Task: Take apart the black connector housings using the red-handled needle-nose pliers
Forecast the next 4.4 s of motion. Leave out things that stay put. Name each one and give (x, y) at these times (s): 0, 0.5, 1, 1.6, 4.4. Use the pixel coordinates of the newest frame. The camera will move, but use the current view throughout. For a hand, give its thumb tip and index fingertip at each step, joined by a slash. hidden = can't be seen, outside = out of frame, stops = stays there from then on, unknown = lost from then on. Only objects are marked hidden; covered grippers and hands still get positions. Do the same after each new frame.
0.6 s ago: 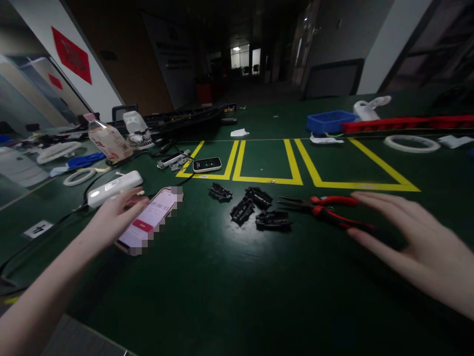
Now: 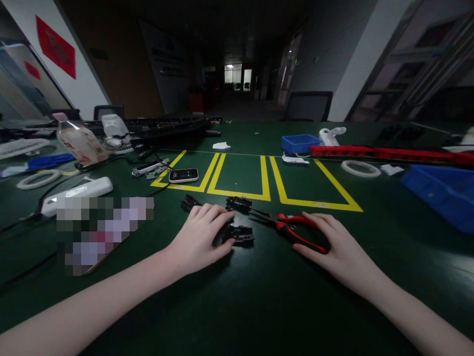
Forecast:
red-handled needle-nose pliers: (290, 226) (313, 222) (334, 235) (334, 256) (327, 276)
black connector housing: (238, 236) (242, 252) (250, 270) (248, 267) (246, 273)
left hand: (233, 238)/(237, 214) (236, 255)/(246, 235) (244, 284)/(256, 246) (246, 274)/(254, 249) (251, 285)/(256, 263)
right hand: (294, 243)/(299, 214) (316, 233)/(345, 194) (327, 246)/(348, 215) (356, 266)/(347, 238) (341, 286)/(337, 250)

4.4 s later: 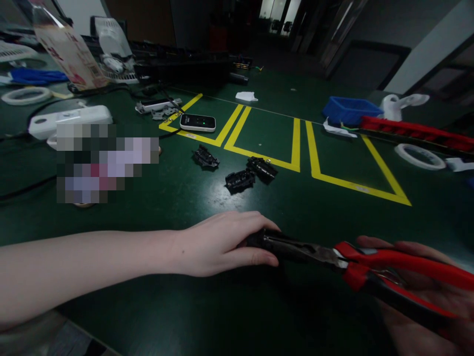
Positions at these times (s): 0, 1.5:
right hand: (392, 287)/(389, 244) (413, 306)/(415, 260)

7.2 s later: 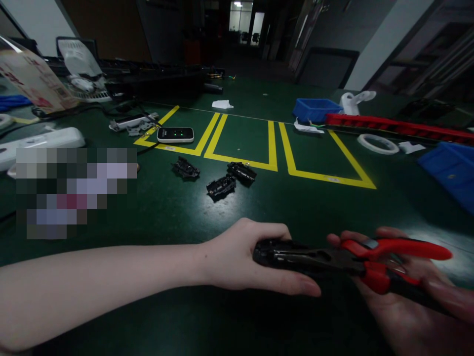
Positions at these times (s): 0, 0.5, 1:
red-handled needle-nose pliers: hidden (365, 264) (379, 267)
left hand: (318, 302)/(282, 269) (324, 302)/(277, 269) (323, 310)/(282, 275)

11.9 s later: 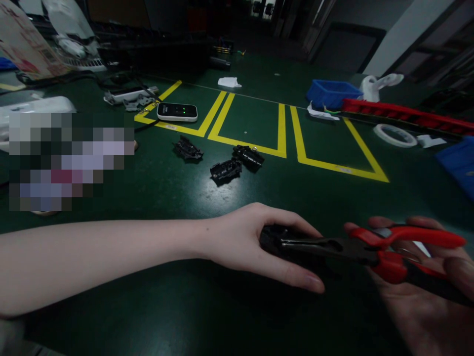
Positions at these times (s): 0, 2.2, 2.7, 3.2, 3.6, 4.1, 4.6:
red-handled needle-nose pliers: (384, 254) hidden hidden (378, 257) stops
black connector housing: (285, 244) (284, 254) stops
left hand: (322, 299)/(330, 251) (314, 320)/(308, 275) (314, 320)/(307, 277) (310, 326)/(310, 279) (314, 322)/(310, 277) (315, 328)/(307, 280) (313, 320)/(309, 279)

